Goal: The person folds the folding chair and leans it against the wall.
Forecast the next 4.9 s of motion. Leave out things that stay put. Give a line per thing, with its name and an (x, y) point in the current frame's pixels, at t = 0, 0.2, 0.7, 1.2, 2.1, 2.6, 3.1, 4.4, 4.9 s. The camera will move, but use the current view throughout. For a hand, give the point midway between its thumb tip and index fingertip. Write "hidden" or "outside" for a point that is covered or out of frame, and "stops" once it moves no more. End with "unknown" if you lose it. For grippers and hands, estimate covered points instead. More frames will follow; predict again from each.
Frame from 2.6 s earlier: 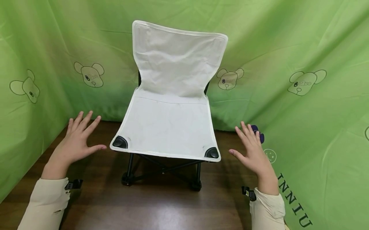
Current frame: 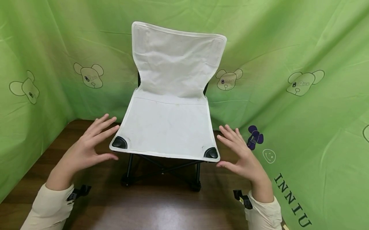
left hand: (127, 144) (128, 145) (131, 148) (132, 149) (131, 150) (130, 149) (131, 148) (136, 141) (138, 140)
right hand: (228, 151) (227, 152) (223, 154) (219, 156) (218, 159) (219, 158) (218, 157) (218, 154) (216, 152)

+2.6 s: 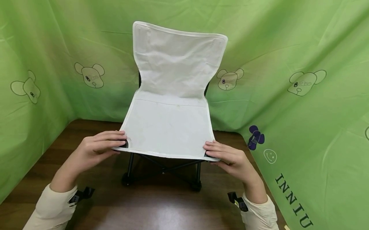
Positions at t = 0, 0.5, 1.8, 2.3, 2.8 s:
left hand: (131, 149) (131, 148) (136, 141) (138, 140) (142, 138)
right hand: (220, 158) (219, 157) (218, 155) (217, 152) (217, 148)

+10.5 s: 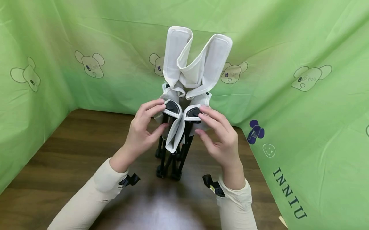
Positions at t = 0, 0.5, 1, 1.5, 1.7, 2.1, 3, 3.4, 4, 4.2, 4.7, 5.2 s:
left hand: (176, 115) (164, 122) (164, 133) (167, 144) (169, 148) (172, 151) (174, 153) (175, 152) (176, 151) (176, 151) (179, 147) (180, 147)
right hand: (208, 122) (227, 124) (233, 129) (226, 137) (221, 140) (211, 145) (196, 154) (195, 155) (194, 155) (194, 155) (196, 151) (196, 150)

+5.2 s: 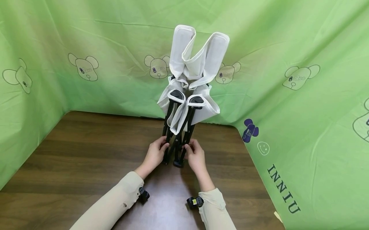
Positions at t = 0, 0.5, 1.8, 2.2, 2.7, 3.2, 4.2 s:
white folding chair: (188, 93) (188, 92) (193, 88) (193, 88) stops
left hand: (179, 141) (180, 140) (185, 136) stops
right hand: (195, 144) (196, 143) (200, 134) stops

